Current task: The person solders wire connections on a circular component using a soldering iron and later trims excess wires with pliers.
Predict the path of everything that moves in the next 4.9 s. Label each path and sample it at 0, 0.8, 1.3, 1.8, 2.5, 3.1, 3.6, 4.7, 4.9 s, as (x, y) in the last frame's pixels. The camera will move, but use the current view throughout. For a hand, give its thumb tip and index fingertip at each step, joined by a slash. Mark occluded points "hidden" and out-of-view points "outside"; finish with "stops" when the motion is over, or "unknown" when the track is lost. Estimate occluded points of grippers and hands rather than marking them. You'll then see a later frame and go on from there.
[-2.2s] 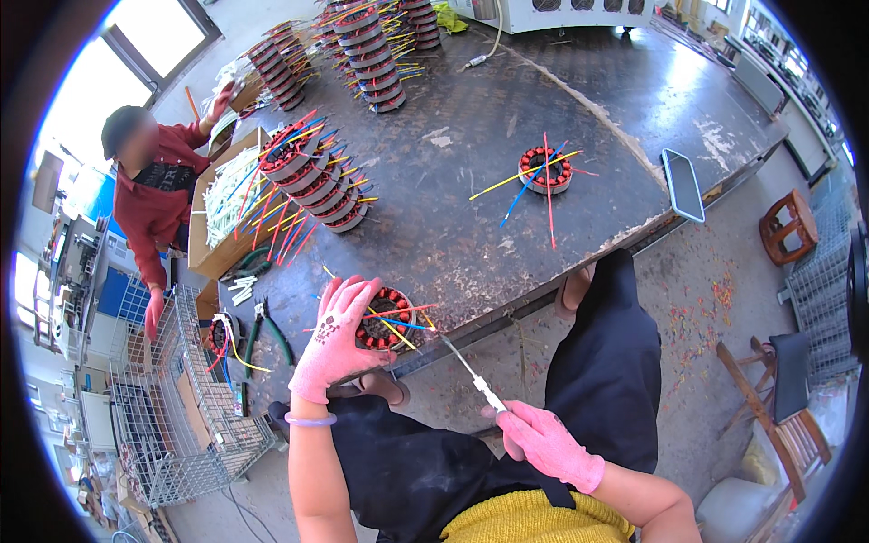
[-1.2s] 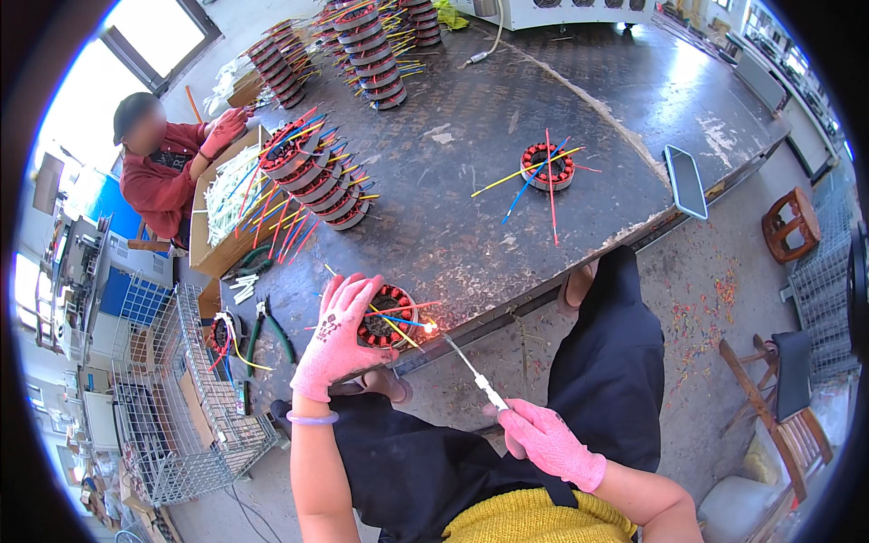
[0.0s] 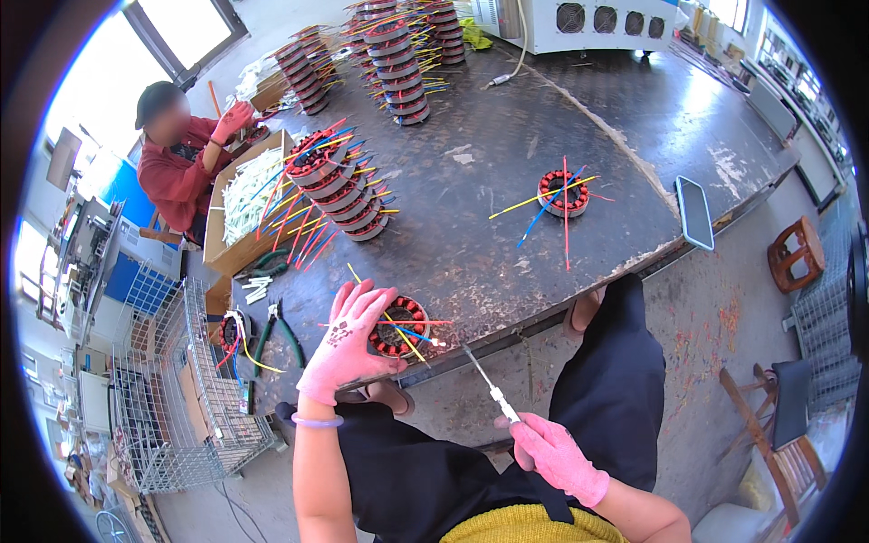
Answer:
white-handled soldering torch: (501, 400) (515, 399) (520, 396) (524, 393) (522, 395) (513, 401) (505, 402) stops
left hand: (400, 366)/(396, 292) (403, 376)/(428, 331) (408, 372)/(437, 327) (413, 367)/(440, 325) (412, 369)/(418, 299) (409, 370)/(399, 301) stops
right hand: (516, 426)/(496, 426) (527, 425)/(509, 423) (535, 417)/(515, 424) (539, 412)/(520, 426) (539, 415)/(520, 428) (527, 427)/(510, 424) (518, 429)/(502, 426) unknown

